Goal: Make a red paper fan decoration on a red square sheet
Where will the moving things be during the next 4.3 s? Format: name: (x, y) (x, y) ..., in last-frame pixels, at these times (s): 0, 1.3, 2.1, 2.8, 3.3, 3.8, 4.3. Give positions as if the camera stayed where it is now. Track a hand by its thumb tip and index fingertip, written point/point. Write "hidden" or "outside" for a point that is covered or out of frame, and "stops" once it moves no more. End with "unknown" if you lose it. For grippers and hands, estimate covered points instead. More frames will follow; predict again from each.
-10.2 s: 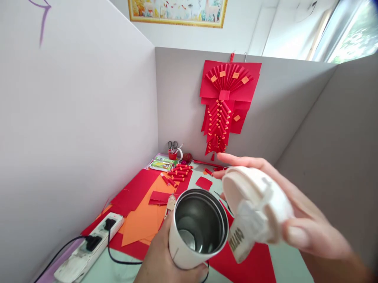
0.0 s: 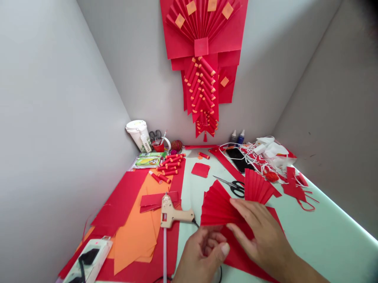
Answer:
red pleated paper fan section: (218, 207) (200, 208) (202, 209) (214, 217) (217, 218) (213, 217) (218, 221)
red pleated paper fan section: (259, 188) (233, 217) (234, 219) (257, 246) (260, 247) (255, 246) (259, 247)
left hand: (231, 245)/(226, 237) (214, 223)/(214, 214) (217, 228)/(217, 227) (229, 246)/(227, 246) (234, 246)/(231, 245) (227, 240)/(225, 239) (237, 253)/(234, 256)
right hand: (234, 223)/(231, 202) (234, 213)/(231, 205) (235, 216)/(229, 204) (242, 206)/(236, 204) (243, 207)/(238, 209) (246, 209)/(241, 206) (245, 209)/(244, 209)

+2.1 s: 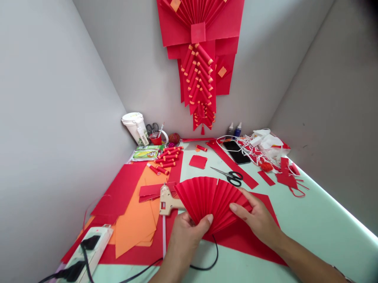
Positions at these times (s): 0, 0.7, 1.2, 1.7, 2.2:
red pleated paper fan section: (199, 197) (210, 204) (213, 204) (209, 204) (214, 206)
red pleated paper fan section: (229, 204) (250, 227) (252, 228) (248, 227) (251, 228)
left hand: (213, 213)/(213, 213) (224, 228)/(222, 229) (228, 228)/(226, 228) (222, 223)/(221, 223) (231, 233)/(228, 238)
right hand: (229, 201)/(224, 192) (237, 192)/(231, 191) (237, 193)/(233, 196) (240, 195)/(236, 193) (239, 195)/(238, 196)

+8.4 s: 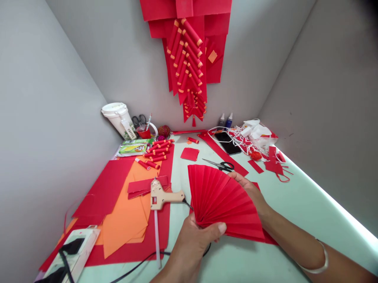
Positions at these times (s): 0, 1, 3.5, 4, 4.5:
red pleated paper fan section: (206, 189) (206, 197) (201, 206) (209, 201) (209, 198)
red pleated paper fan section: (236, 214) (241, 218) hidden hidden (255, 229)
left hand: (228, 223)/(220, 222) (216, 212)/(219, 206) (224, 222)/(224, 231) (228, 221)/(229, 219) (223, 218)/(227, 211)

